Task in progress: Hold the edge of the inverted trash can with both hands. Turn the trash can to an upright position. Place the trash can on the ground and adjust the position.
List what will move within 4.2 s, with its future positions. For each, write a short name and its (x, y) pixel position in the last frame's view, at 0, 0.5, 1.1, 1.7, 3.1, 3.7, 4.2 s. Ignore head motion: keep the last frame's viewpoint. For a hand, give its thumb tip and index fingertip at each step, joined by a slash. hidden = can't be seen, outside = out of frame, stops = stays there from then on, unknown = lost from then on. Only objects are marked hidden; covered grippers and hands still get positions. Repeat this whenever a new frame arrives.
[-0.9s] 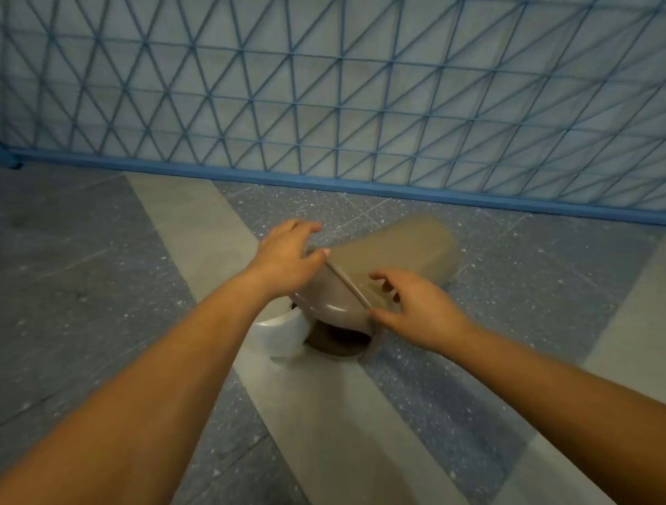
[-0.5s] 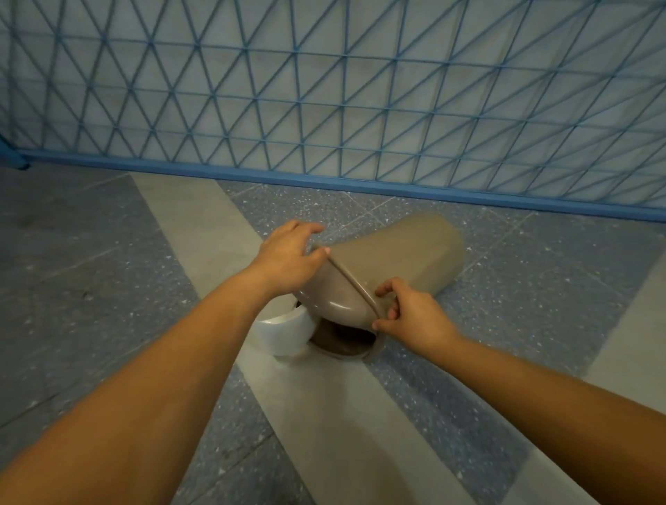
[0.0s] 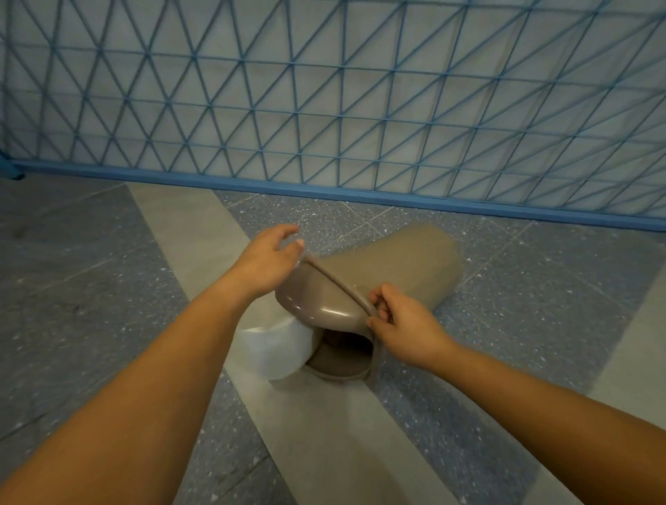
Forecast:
brown trash can with white swing lid: (366, 295) (371, 241) (394, 234) (376, 225) (340, 164) stops
left hand: (301, 238)/(299, 223) (263, 254)/(275, 259) (339, 239)/(345, 235) (319, 229)/(329, 228) (300, 168)/(300, 168) stops
right hand: (367, 319)/(371, 307) (431, 233)/(434, 228) (459, 251)/(447, 247) (439, 238)/(430, 232) (383, 169)/(378, 170) stops

